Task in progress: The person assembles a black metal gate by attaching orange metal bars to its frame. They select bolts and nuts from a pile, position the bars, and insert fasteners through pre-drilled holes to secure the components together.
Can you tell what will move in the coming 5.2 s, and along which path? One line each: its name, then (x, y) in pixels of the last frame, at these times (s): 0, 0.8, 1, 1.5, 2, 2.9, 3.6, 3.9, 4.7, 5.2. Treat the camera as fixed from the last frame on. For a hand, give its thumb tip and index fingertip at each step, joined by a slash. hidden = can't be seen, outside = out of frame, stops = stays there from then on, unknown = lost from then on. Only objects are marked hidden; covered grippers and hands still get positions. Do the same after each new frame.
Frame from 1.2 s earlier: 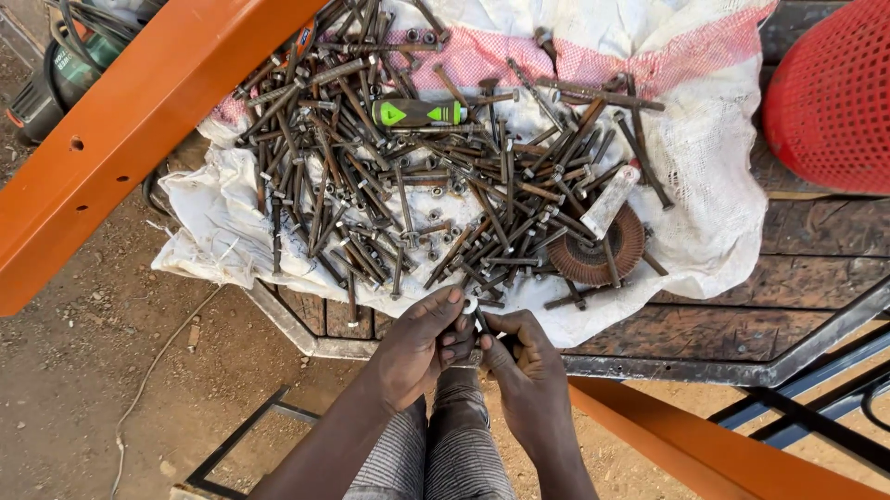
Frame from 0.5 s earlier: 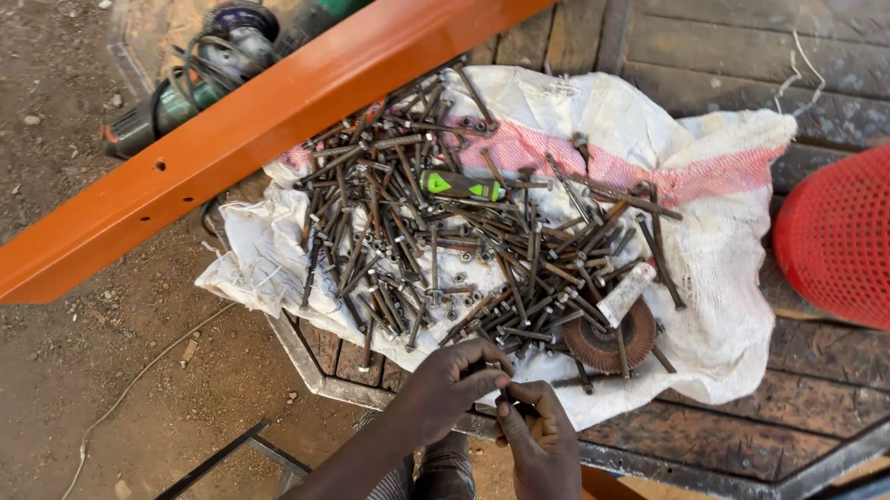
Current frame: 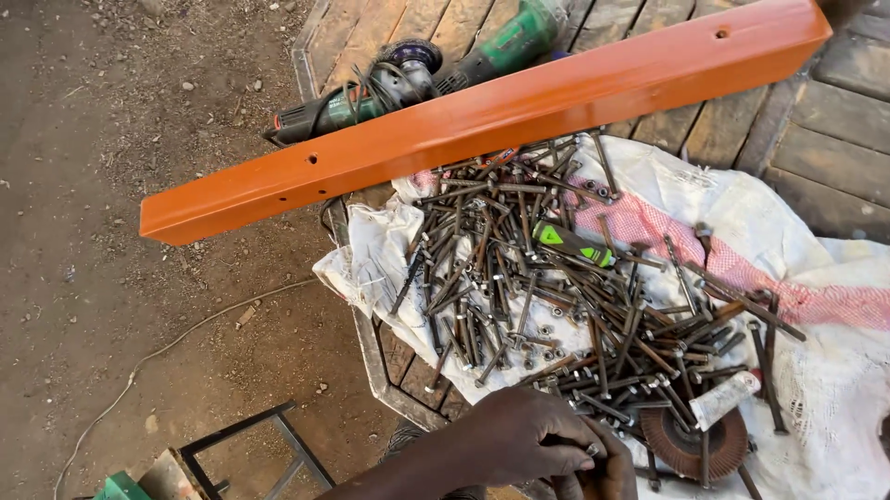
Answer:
green and black screwdriver handle: (573, 244) (573, 244) (562, 238) (655, 211) stops
small silver washer: (595, 450) hidden hidden hidden hidden (538, 342) (593, 403) (561, 394) hidden hidden
long hex-head bolt: hidden hidden hidden hidden hidden (548, 361) (568, 404) (574, 409) (685, 372) (683, 339)
left hand: (582, 463)/(592, 454) (427, 259)/(418, 286) (429, 260)/(422, 275) (430, 259)/(421, 279) (432, 257)/(423, 283) (540, 356)/(551, 344) (528, 397)/(524, 408) (539, 423)/(552, 384) (461, 339)/(457, 348) (523, 403)/(524, 387)
right hand: (563, 460)/(589, 419) (525, 317)/(559, 267) (533, 279)/(579, 218) (598, 262)/(605, 269) (521, 324)/(533, 335) (543, 378)/(557, 373) (604, 415)/(607, 385) (575, 425)/(578, 406) (718, 413)/(741, 397) (560, 374)/(556, 354)

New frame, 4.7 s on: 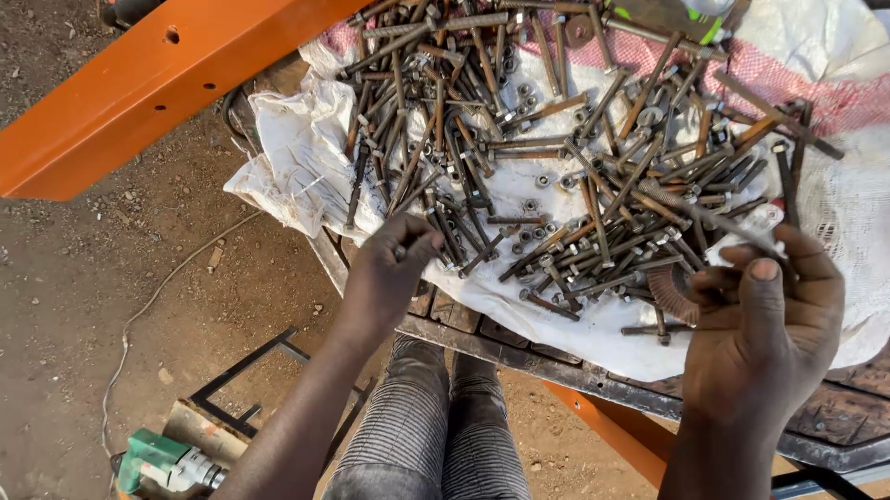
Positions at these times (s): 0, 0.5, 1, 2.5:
long hex-head bolt: (716, 222) (710, 182) stops
left hand: (439, 238)/(437, 249) (523, 292)/(521, 275) (517, 291)/(529, 274) (478, 245)/(478, 244)
right hand: (760, 262)/(787, 238) (561, 254)/(554, 232) (552, 265)/(558, 243) (520, 272)/(519, 254)

